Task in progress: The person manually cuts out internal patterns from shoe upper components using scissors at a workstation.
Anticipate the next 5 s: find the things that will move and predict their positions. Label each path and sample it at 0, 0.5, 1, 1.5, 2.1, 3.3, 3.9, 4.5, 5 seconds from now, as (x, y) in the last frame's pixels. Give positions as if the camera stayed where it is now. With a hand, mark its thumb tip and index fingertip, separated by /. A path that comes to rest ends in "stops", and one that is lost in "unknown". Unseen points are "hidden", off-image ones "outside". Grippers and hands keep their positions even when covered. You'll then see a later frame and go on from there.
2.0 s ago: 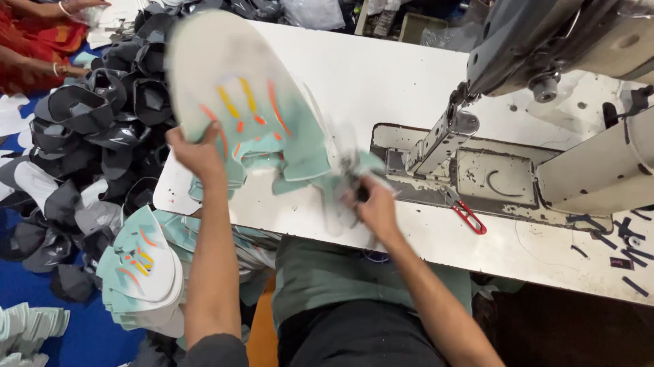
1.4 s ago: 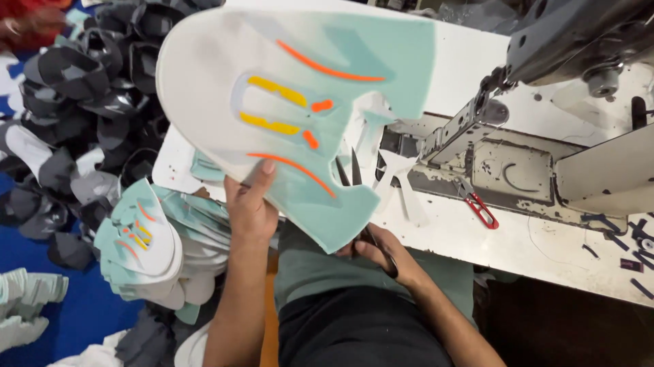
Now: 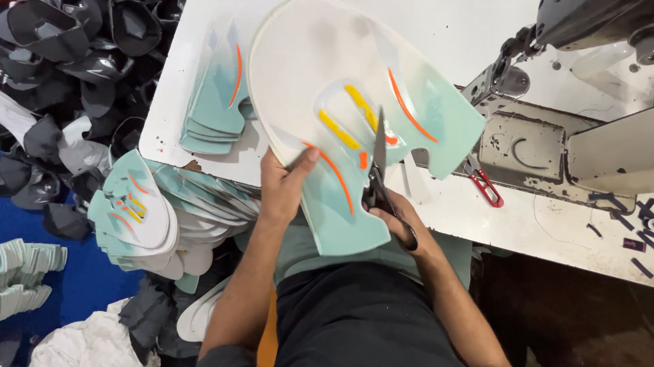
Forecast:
large black-handled scissors: (380, 183) (380, 188) (381, 189) (375, 183) (371, 192) (354, 169) (346, 149) (353, 150) (353, 148)
mint and white shoe upper: (353, 122) (357, 129) (361, 130) (353, 126) (361, 148) (349, 165) (358, 162) (374, 151) (372, 128)
left hand: (310, 148)/(304, 131) (314, 144)/(311, 127) (319, 151)/(314, 137) (309, 135)/(304, 113) (320, 148)/(309, 122) (307, 157)/(296, 131) (304, 160)/(294, 132) (303, 157)/(291, 128) (316, 157)/(306, 128)
right hand: (373, 214)/(366, 207) (383, 223)/(384, 223) (382, 224)/(376, 220) (371, 215)/(379, 223) (361, 223)/(360, 227) (357, 214)/(357, 203) (350, 216)/(346, 204) (349, 219)/(346, 223) (347, 217)/(347, 222)

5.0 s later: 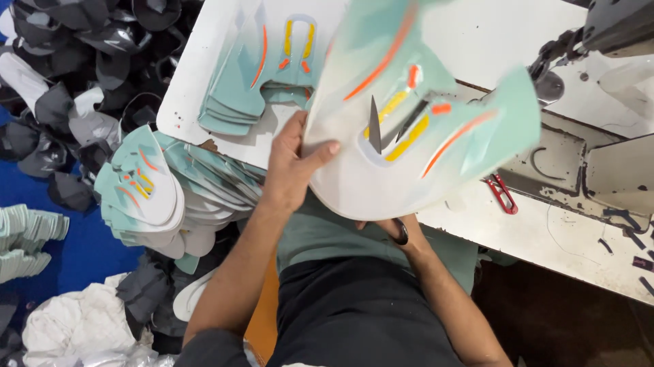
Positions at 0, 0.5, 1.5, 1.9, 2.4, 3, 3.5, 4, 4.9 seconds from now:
large black-handled scissors: (376, 141) (373, 129) (380, 165) (383, 166) (385, 164) (377, 147) (383, 198) (389, 163) (389, 168)
mint and white shoe upper: (404, 122) (370, 105) (382, 155) (384, 163) (383, 175) (361, 183) (282, 116) (136, 172) (149, 176)
mint and white shoe upper: (286, 46) (286, 46) (286, 46) (286, 46) (286, 46) (286, 46) (286, 46) (286, 46) (323, 11)
left hand: (342, 146)/(334, 115) (338, 137)/(330, 113) (338, 149)/(338, 137) (343, 158)/(345, 150) (344, 162)/(347, 150) (332, 162)/(335, 149) (237, 126)/(221, 111) (100, 186)/(68, 202) (264, 58)/(237, 48)
right hand: (363, 210)/(361, 216) (368, 211)/(366, 221) (379, 211)/(379, 187) (387, 203)/(385, 182) (388, 199)/(381, 187) (381, 195)/(379, 195) (366, 196)/(370, 207) (376, 186)/(376, 205) (381, 191)/(373, 206)

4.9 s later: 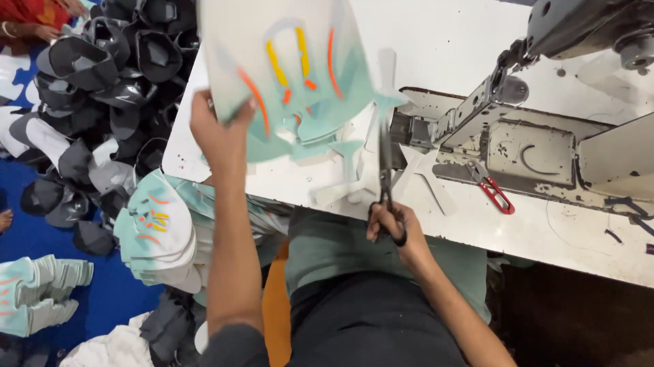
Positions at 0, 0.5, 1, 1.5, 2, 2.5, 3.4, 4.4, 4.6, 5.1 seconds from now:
large black-handled scissors: (385, 183) (371, 201) (377, 179) (389, 183) (392, 196) (394, 199) (370, 199) (373, 199) (369, 196) (357, 167)
mint and white shoe upper: (289, 63) (311, 112) (335, 122) (348, 135) (366, 147) (370, 144) (351, 154) (332, 176) (339, 189) (321, 181)
left hand: (254, 99)/(228, 94) (297, 163)/(283, 137) (323, 168)/(317, 148) (335, 179)/(331, 157) (339, 179)/(339, 163) (337, 174)/(338, 157) (317, 150)/(301, 119) (312, 146)/(304, 123) (325, 168)/(320, 143) (311, 178)/(300, 153)
right hand: (380, 207)/(375, 222) (365, 239)/(353, 239) (373, 239)/(369, 213) (387, 236)/(378, 224) (387, 229)/(381, 220) (395, 235)/(395, 237) (374, 235)/(360, 234) (367, 230)/(375, 239) (365, 229)/(361, 221) (372, 225)/(378, 203)

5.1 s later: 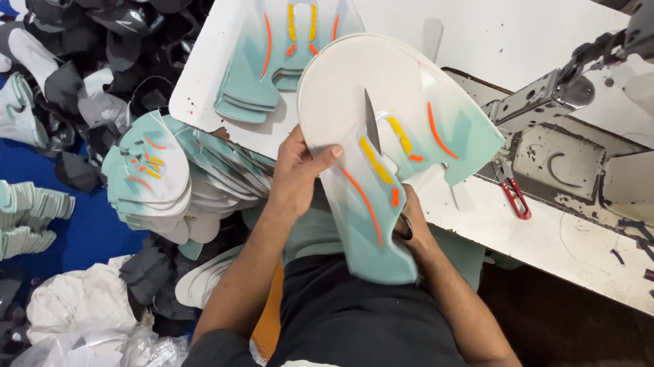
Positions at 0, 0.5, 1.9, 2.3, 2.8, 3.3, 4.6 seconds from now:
large black-handled scissors: (376, 148) (375, 124) (383, 133) (380, 125) (380, 127) (393, 150) (385, 141)
mint and white shoe upper: (383, 151) (398, 140) (417, 125) (394, 103) (384, 106) (401, 144) (378, 174)
left hand: (336, 150)/(328, 121) (331, 148)/(327, 126) (338, 142)/(333, 112) (342, 131)/(337, 104) (336, 125)/(331, 106) (354, 153)/(351, 134) (338, 148)/(337, 141)
right hand: (382, 209)/(391, 189) (365, 203)/(363, 184) (371, 211)/(367, 214) (367, 209)/(363, 214) (377, 210)/(367, 215) (383, 199)/(389, 175) (398, 196)/(397, 168)

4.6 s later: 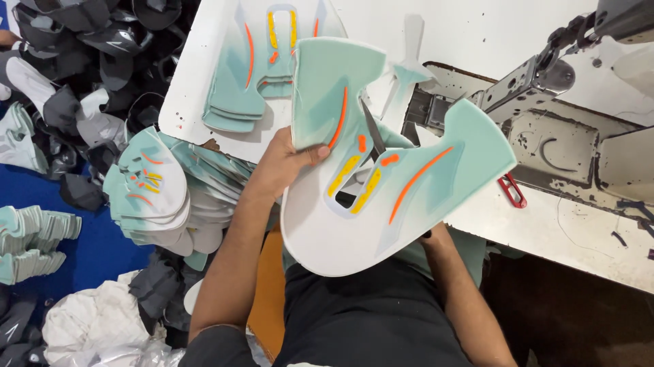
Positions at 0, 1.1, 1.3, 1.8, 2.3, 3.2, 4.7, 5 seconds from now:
large black-handled scissors: (375, 141) (366, 169) (376, 161) (383, 168) (385, 173) (414, 172) (437, 174) (435, 174)
mint and white shoe upper: (363, 175) (84, 112) (128, 156) (144, 184) stops
mint and white shoe upper: (274, 43) (274, 43) (274, 43) (303, 37) outside (436, 96) (405, 73) (402, 81)
left hand: (327, 151)/(326, 145) (57, 135)/(17, 129) (112, 165)/(46, 176) (261, 59)/(210, 42) (241, 66)/(204, 63) (271, 124)/(260, 104) (287, 128)/(277, 107) (295, 130)/(286, 109)
right hand: (392, 195)/(390, 167) (359, 194)/(365, 208) (367, 189)/(369, 203) (372, 191)/(373, 207) (373, 194)/(374, 211) (389, 193)/(392, 185) (404, 188)/(408, 180) (403, 189)/(403, 181)

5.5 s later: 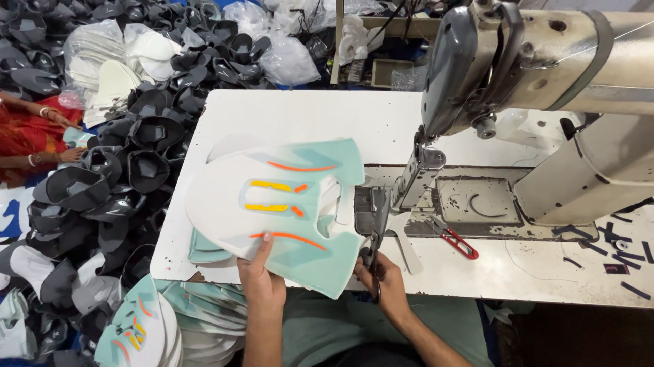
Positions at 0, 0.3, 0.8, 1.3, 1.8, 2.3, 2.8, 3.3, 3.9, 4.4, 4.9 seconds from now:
large black-handled scissors: (376, 240) (374, 238) (349, 262) (351, 237) (362, 241) (355, 248) (357, 256) (344, 254) (348, 254) (342, 254) (335, 235)
mint and white shoe upper: (276, 200) (282, 196) (281, 188) (298, 190) (313, 195) (322, 202) (322, 205) (312, 201) (325, 219) (326, 240) (325, 233)
left hand: (269, 237)/(259, 222) (283, 237)/(272, 219) (280, 232)/(271, 218) (293, 234)/(289, 219) (303, 237)/(298, 218) (299, 231)/(296, 225) (293, 227)/(292, 215) (283, 211)/(262, 195) (293, 231)/(282, 211) (295, 234)/(282, 212) (290, 241)/(276, 217)
right hand: (359, 266)/(357, 265) (358, 264)/(356, 258) (349, 306)/(333, 299) (355, 293)/(354, 281) (363, 285)/(364, 267) (359, 283)/(352, 276) (366, 287)/(367, 287) (348, 285)/(346, 286) (351, 290)/(351, 295) (340, 290)/(335, 277) (350, 288)/(350, 281)

